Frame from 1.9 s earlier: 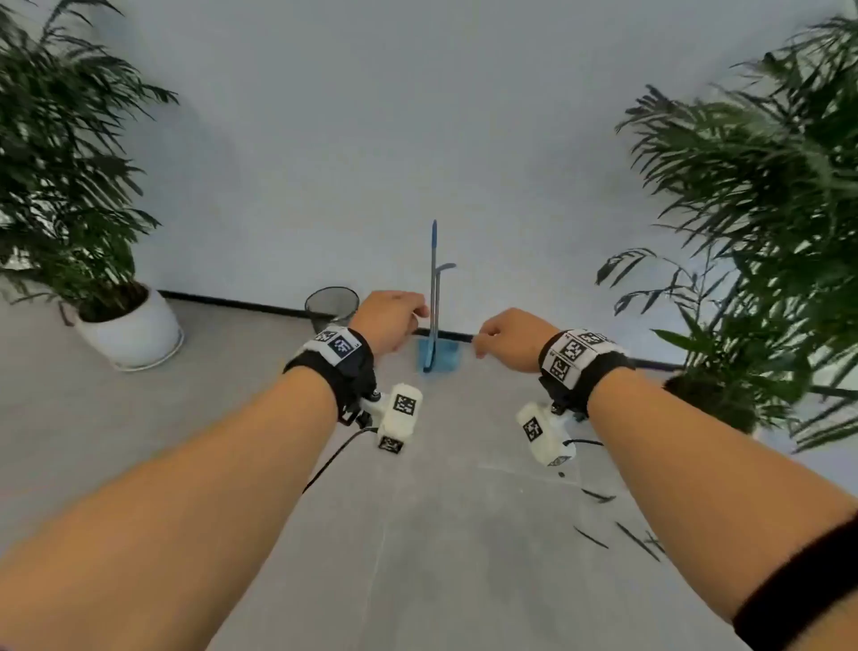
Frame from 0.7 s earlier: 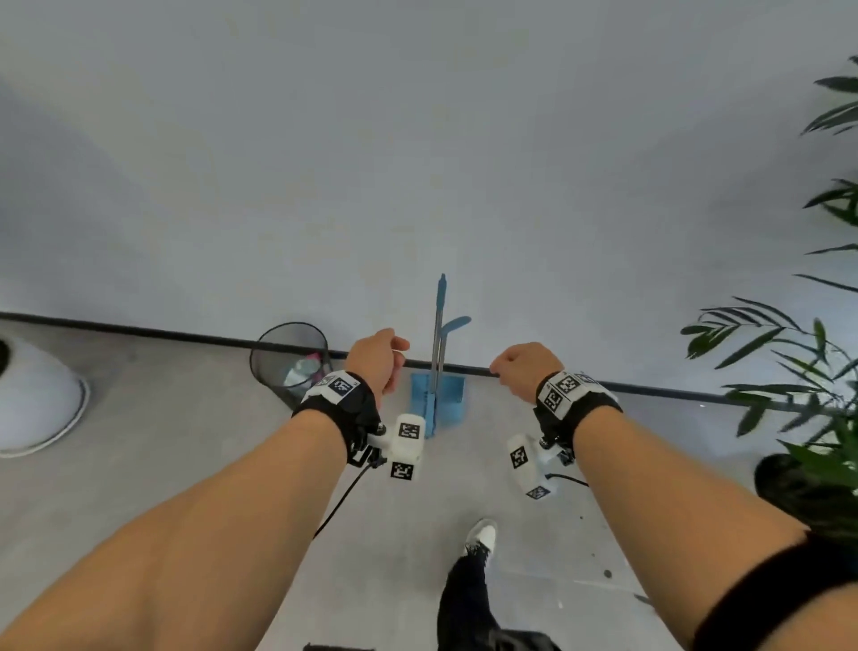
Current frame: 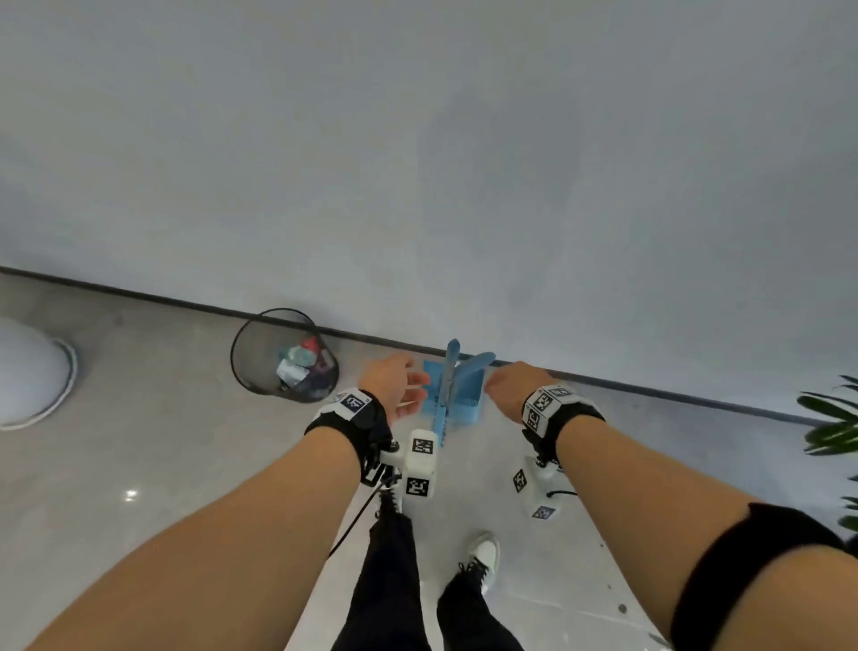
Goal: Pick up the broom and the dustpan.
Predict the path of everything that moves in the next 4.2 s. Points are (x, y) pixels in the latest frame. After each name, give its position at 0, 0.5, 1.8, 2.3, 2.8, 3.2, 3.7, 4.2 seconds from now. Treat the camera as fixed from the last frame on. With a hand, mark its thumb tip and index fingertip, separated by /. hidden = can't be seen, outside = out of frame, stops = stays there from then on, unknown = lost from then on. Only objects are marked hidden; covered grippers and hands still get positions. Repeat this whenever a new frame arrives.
blue broom with metal handle: (446, 392) (446, 392) (433, 385) (396, 371) (474, 345) (497, 348) (517, 366) (506, 371)
blue long-handled dustpan: (456, 391) (435, 346) (453, 353) (453, 354) (458, 358) (462, 362) (471, 365) (474, 369)
left hand: (406, 362)/(416, 367) (422, 353)/(428, 365) (438, 373)/(438, 374) (411, 366)/(411, 359) (460, 342)/(464, 333) (466, 374)/(464, 382) (470, 367)/(468, 385) (475, 383)/(457, 377)
right hand: (499, 381)/(498, 399) (465, 358)/(455, 358) (448, 373)/(442, 375) (454, 374)/(445, 380) (448, 319)/(446, 322) (513, 310)/(512, 334) (531, 350)/(531, 368) (525, 357)/(524, 371)

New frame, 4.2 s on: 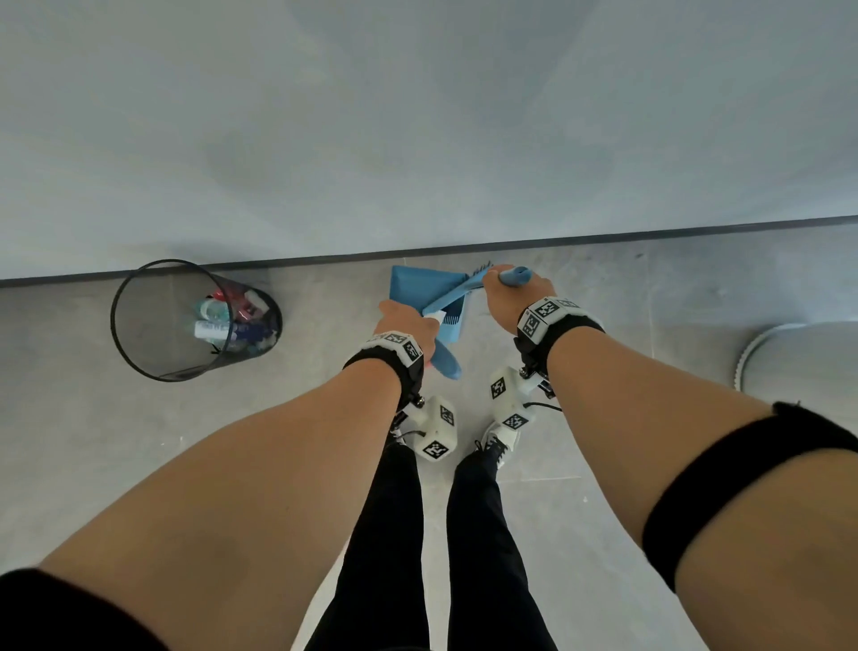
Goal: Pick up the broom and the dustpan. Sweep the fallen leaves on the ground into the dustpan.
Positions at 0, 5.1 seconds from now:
blue long-handled dustpan: (428, 302) outside
left hand: (433, 323)/(405, 320) outside

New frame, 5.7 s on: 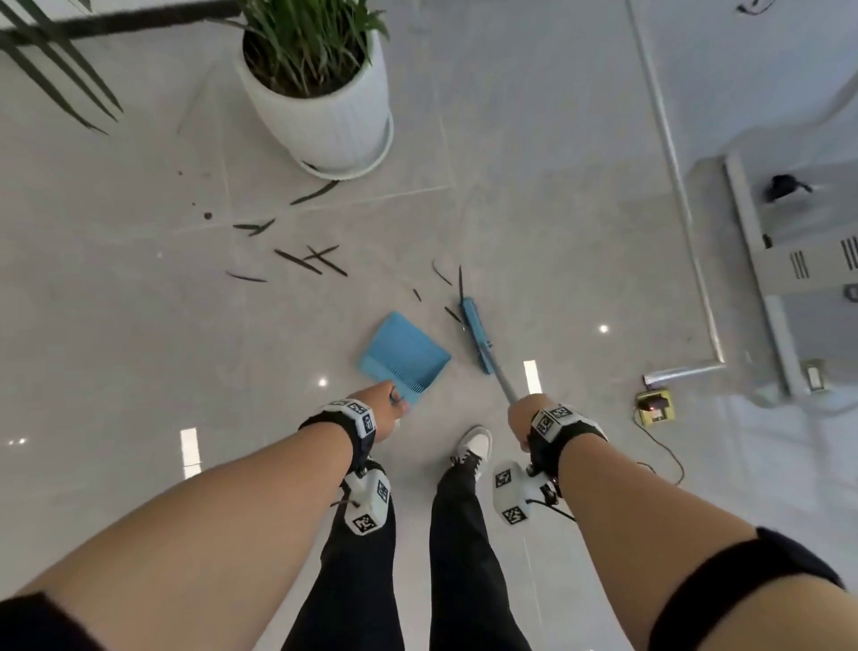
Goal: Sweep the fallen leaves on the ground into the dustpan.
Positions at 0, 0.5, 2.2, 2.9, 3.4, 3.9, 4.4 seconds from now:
blue broom with metal handle: (493, 362) (492, 351) (460, 359) (454, 362) (452, 374) (462, 366) (435, 327)
blue long-handled dustpan: (404, 358) (403, 357) (396, 353) (392, 359) (394, 362) (390, 363) (363, 334)
slender dark leaf: (460, 282) (424, 308) (402, 306) (383, 345) (373, 347) (371, 352) hidden
short dark leaf: (453, 315) (429, 332) (407, 369) (409, 373) hidden hidden hidden
left hand: (407, 402)/(397, 402) (384, 400)/(377, 398) (388, 393)/(379, 400) (388, 393)/(376, 400) (385, 395)/(372, 402) (379, 388)/(371, 400) (351, 348)/(340, 360)
right hand: (515, 416)/(517, 409) (521, 397)/(526, 401) (514, 394)/(515, 392) (515, 387)/(515, 391) (511, 410)/(506, 410) (523, 399)/(520, 400) (482, 373)/(480, 374)

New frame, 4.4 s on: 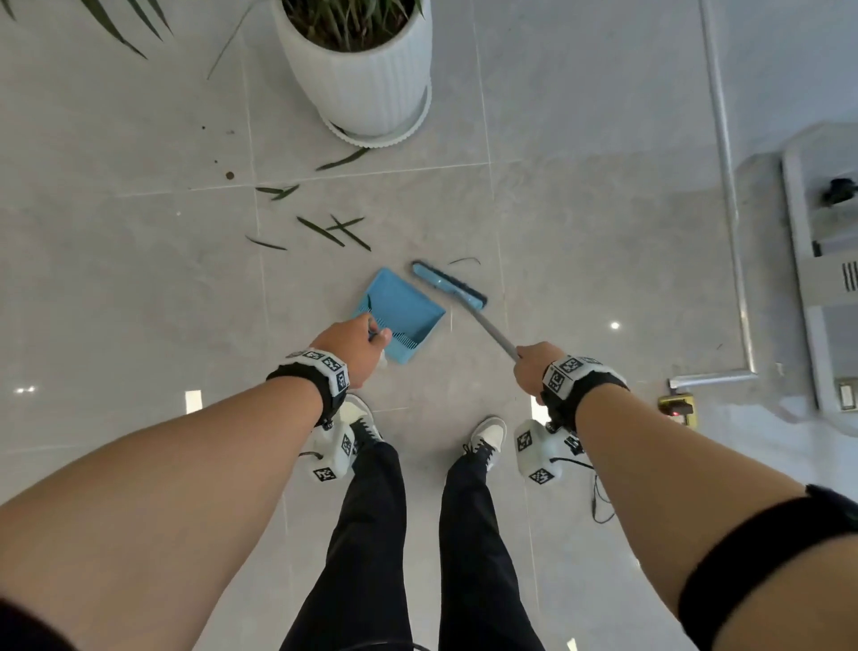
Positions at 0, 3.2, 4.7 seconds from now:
blue broom with metal handle: (477, 314) (437, 316) (285, 291)
blue long-handled dustpan: (399, 315) (369, 314) (210, 307)
straight green leaf: (351, 234) (351, 234) (291, 275)
left hand: (386, 330)/(373, 341) (345, 329)/(336, 334) (173, 309)/(168, 323)
right hand: (526, 368)/(522, 369) (496, 331)/(501, 329) (332, 303)/(344, 305)

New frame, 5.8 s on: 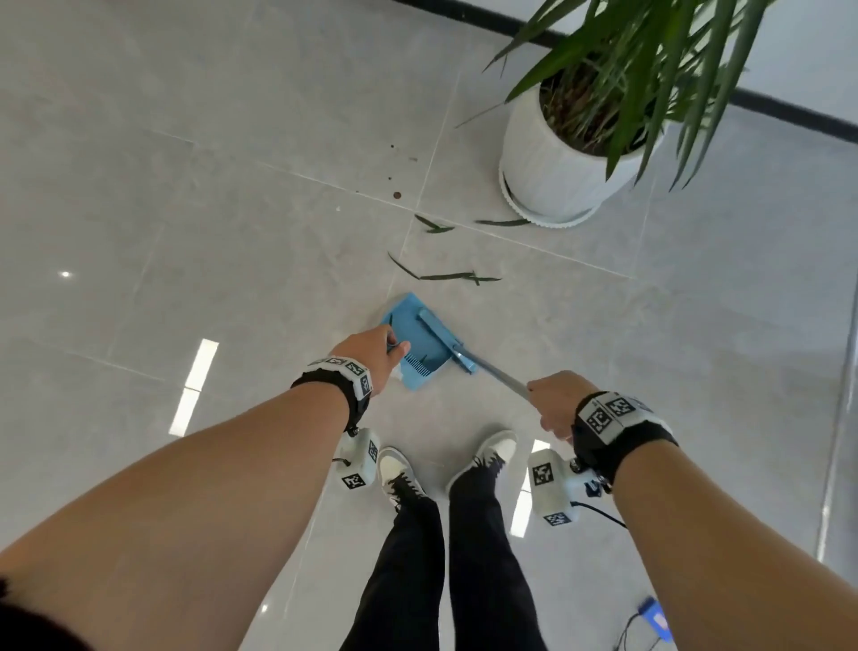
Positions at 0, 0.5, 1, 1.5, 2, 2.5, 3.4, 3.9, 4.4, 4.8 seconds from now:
blue broom with metal handle: (483, 365) (430, 291) (410, 293) (403, 297) (420, 281) (425, 278) (429, 262) (435, 256) (375, 263) (304, 267)
blue long-handled dustpan: (418, 341) (361, 299) (343, 296) (340, 298) (346, 290) (354, 281) (355, 242) (308, 262) (280, 191) (215, 176)
slender curved green leaf: (402, 266) (382, 245) (336, 267) (315, 282) (324, 272) (330, 262) (335, 214) (288, 239) (261, 167) (190, 156)
long green leaf: (445, 276) (445, 276) (445, 276) (445, 276) (445, 276) (445, 276) (394, 235) (336, 238) (273, 241) (256, 240)
left hand: (405, 340)/(390, 345) (331, 285)/(312, 296) (303, 284)/(286, 296) (303, 286)/(286, 298) (310, 285)/(293, 296) (321, 280)/(303, 292) (345, 232)/(331, 235) (283, 218)/(263, 226) (200, 153)/(183, 174) (151, 143)/(131, 164)
right hand: (539, 407)/(540, 402) (460, 338)/(471, 331) (447, 336)/(453, 336) (454, 321)/(460, 323) (484, 319)/(475, 313) (487, 316)/(476, 307) (465, 327)/(470, 318) (475, 326)/(481, 318) (417, 325)/(408, 323) (359, 293)/(360, 296)

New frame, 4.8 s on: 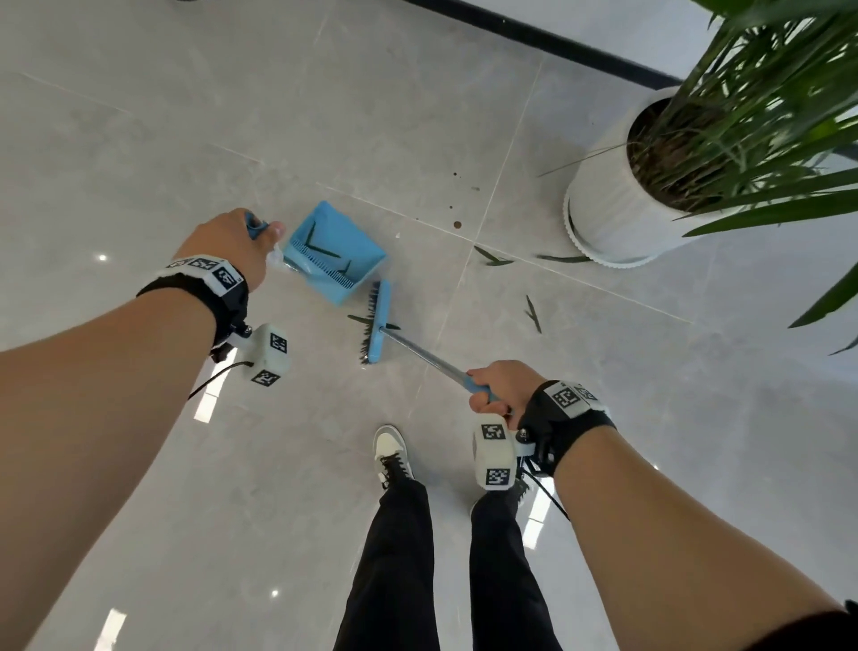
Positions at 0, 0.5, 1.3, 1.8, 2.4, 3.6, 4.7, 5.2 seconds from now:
blue broom with metal handle: (418, 350) (467, 349) (549, 338) (520, 325) (478, 336) (600, 325) (562, 322) (538, 320)
blue long-handled dustpan: (332, 252) (341, 245) (417, 345) (406, 348) (396, 350) (454, 327) (464, 321) (460, 321)
slender curved green leaf: (311, 234) (319, 221) (409, 318) (400, 322) (388, 324) (442, 302) (453, 297) (450, 298)
long green leaf: (373, 322) (415, 310) (488, 311) (445, 308) (392, 317) (445, 292) stops
small forked green leaf: (532, 314) (532, 314) (532, 314) (532, 314) (532, 314) (532, 314) (472, 315) (436, 337)
left hand: (279, 224)/(256, 242) (295, 236)/(273, 252) (398, 314)/(374, 320) (380, 369)/(360, 375) (361, 350)/(341, 358) (436, 321)/(411, 334) (445, 298)/(419, 309) (443, 299)/(419, 310)
right hand: (471, 379)/(477, 386) (528, 377)/(526, 383) (597, 382)/(597, 386) (579, 380)/(574, 379) (526, 381)/(528, 378) (645, 383)/(639, 378) (605, 386)/(603, 382) (582, 376)/(581, 375)

